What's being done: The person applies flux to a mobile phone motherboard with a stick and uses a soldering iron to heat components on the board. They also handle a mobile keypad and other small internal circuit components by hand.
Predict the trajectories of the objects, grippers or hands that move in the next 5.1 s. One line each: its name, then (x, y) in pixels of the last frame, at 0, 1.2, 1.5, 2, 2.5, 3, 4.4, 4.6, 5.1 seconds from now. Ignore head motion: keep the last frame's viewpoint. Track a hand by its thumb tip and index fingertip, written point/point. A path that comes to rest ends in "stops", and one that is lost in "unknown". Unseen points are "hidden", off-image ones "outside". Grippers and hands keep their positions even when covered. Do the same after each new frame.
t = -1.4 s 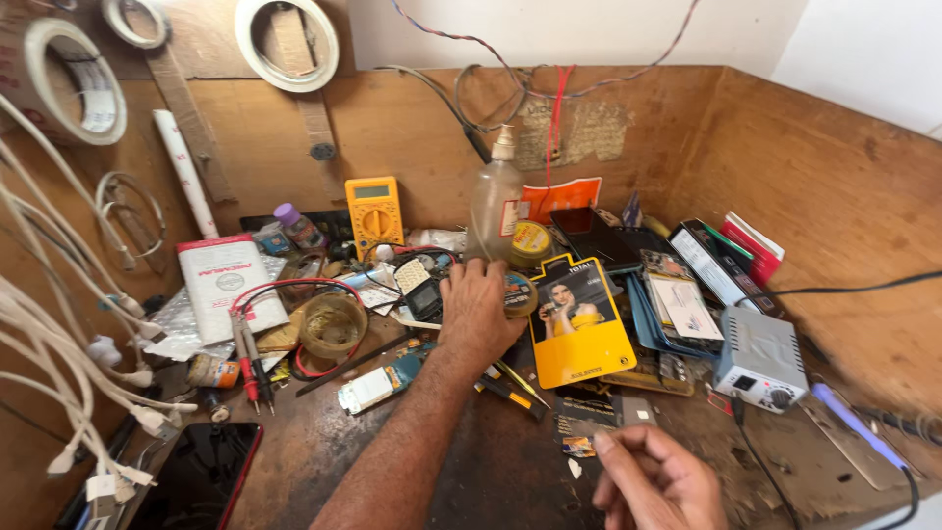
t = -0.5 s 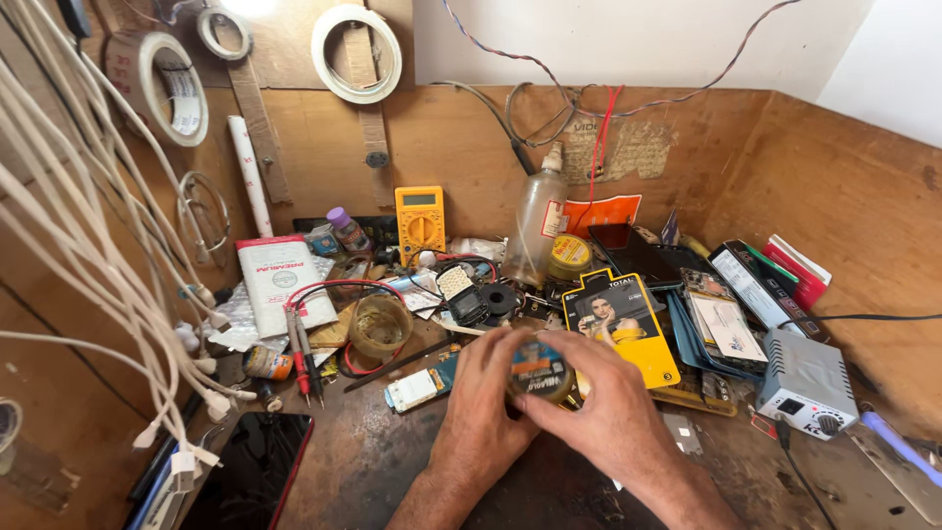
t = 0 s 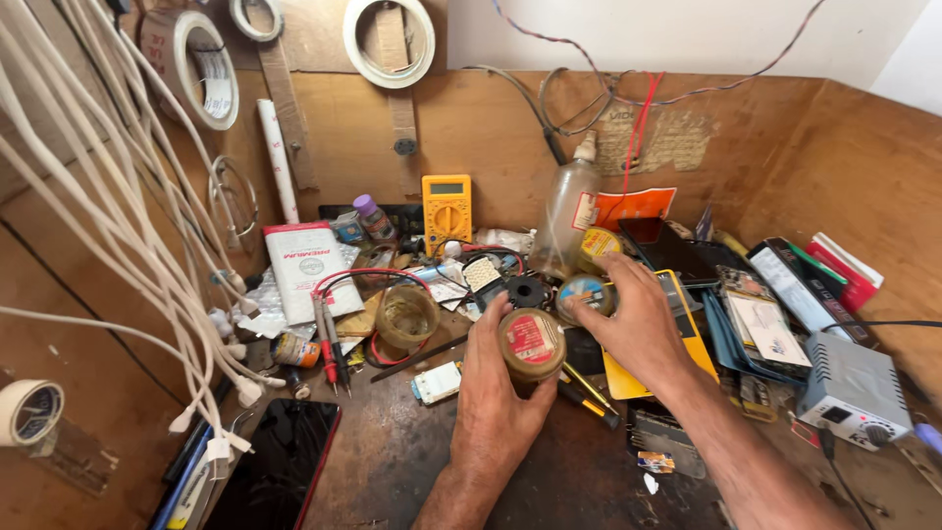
yellow flux jar: (531, 355) (521, 349) (524, 340) (498, 332) (491, 333) (501, 335) (505, 340) stops
round jar lid with red label: (531, 339) (531, 328) (580, 296) (572, 312) stops
yellow and black screwdriver: (589, 403) (589, 403) (589, 403) (564, 386) (584, 346) (576, 360) (555, 364) (551, 359) (566, 362)
left hand: (553, 374)/(499, 294) (552, 373)/(495, 300) (548, 369)/(484, 294) (526, 349)/(467, 298) (523, 356)/(467, 299) (525, 356)/(475, 301) (520, 366)/(483, 301) stops
right hand: (568, 297)/(601, 252) (540, 347)/(536, 316) (568, 317)/(592, 278) (563, 406)/(577, 385) (589, 363)/(591, 340) (558, 359)/(567, 343) (542, 361)/(548, 352) (559, 360)/(557, 359) (549, 357)/(550, 341)

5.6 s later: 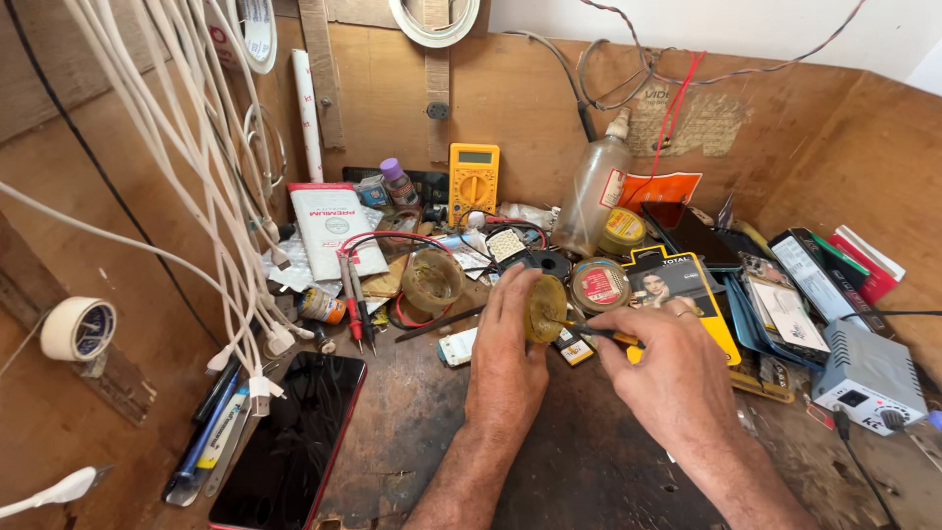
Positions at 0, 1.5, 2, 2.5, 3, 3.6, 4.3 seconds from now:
yellow flux jar: (543, 309) (556, 311) (561, 310) (564, 314) (529, 302) (558, 291) (593, 289)
yellow and black screwdriver: (603, 333) (607, 331) (612, 345) (611, 351) (613, 352) (657, 328) (601, 345)
blue phone motherboard with white display: (459, 347) (459, 347) (459, 347) (459, 347) (459, 347) (459, 347) (502, 333)
left hand: (540, 342)/(535, 273) (530, 350)/(554, 281) (528, 352)/(556, 281) (529, 350)/(560, 283) (547, 330)/(508, 271) (581, 320)/(533, 256) (493, 345)/(482, 292)
right hand: (599, 345)/(600, 322) (614, 342)/(619, 323) (618, 350)/(625, 341) (612, 362)/(611, 360) (641, 355)/(640, 363) (673, 337)/(655, 337) (599, 355)/(604, 329)

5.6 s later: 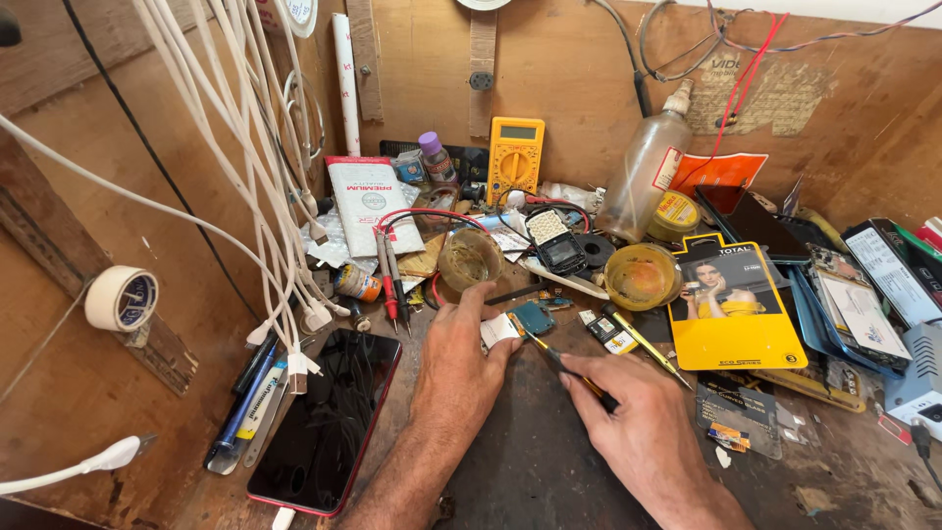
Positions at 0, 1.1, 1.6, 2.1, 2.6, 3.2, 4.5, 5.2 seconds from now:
yellow and black screwdriver: (567, 367) (557, 362) (555, 362) (562, 360) (561, 358) (563, 362) (569, 331) (569, 331)
blue phone motherboard with white display: (517, 324) (517, 328) (517, 329) (517, 330) (517, 327) (516, 329) (530, 333) (534, 344)
left hand: (515, 342)/(489, 284) (515, 343)/(493, 288) (514, 344)/(491, 291) (512, 344)/(492, 292) (513, 344)/(491, 293) (514, 342)/(491, 292) (524, 343)/(501, 297) (872, 500)/(853, 373)
right hand: (570, 384)/(572, 360) (563, 387)/(560, 360) (574, 411)/(560, 377) (581, 394)/(575, 365) (576, 388)/(574, 361) (577, 390)/(575, 365) (682, 365)/(698, 344) outside

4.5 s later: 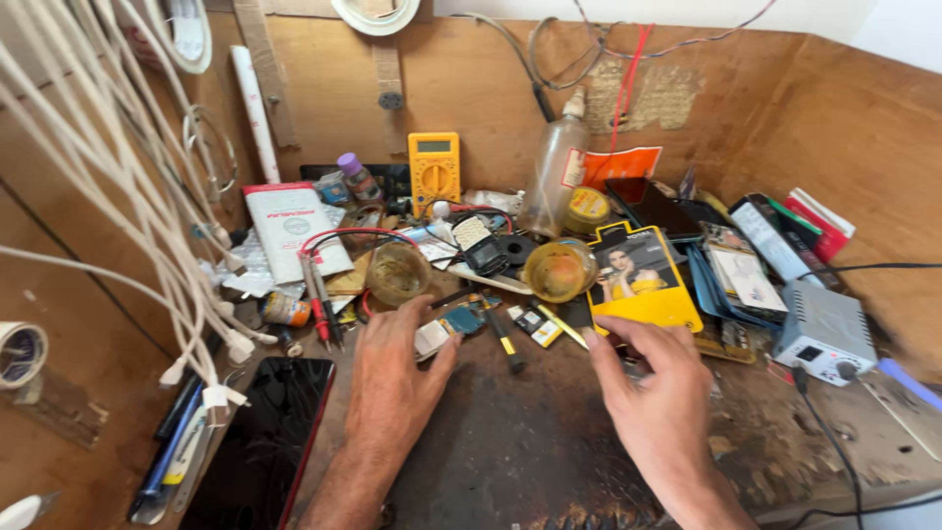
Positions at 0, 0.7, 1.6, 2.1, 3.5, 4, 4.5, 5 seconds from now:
blue phone motherboard with white display: (447, 330) (445, 339) (445, 339) (445, 339) (432, 322) (425, 318) stops
purple soldering iron: (911, 384) (936, 394) (911, 386) (793, 354) (540, 350) stops
left hand: (452, 341)/(425, 300) (752, 431)/(726, 324) (747, 374)/(690, 291) (508, 296)/(492, 262) (427, 343)/(410, 298) stops
right hand: (592, 339)/(604, 319) (915, 425)/outside outside/(941, 388) (805, 343)/(801, 315) (507, 341)/(497, 324) (496, 351)/(493, 342) stops

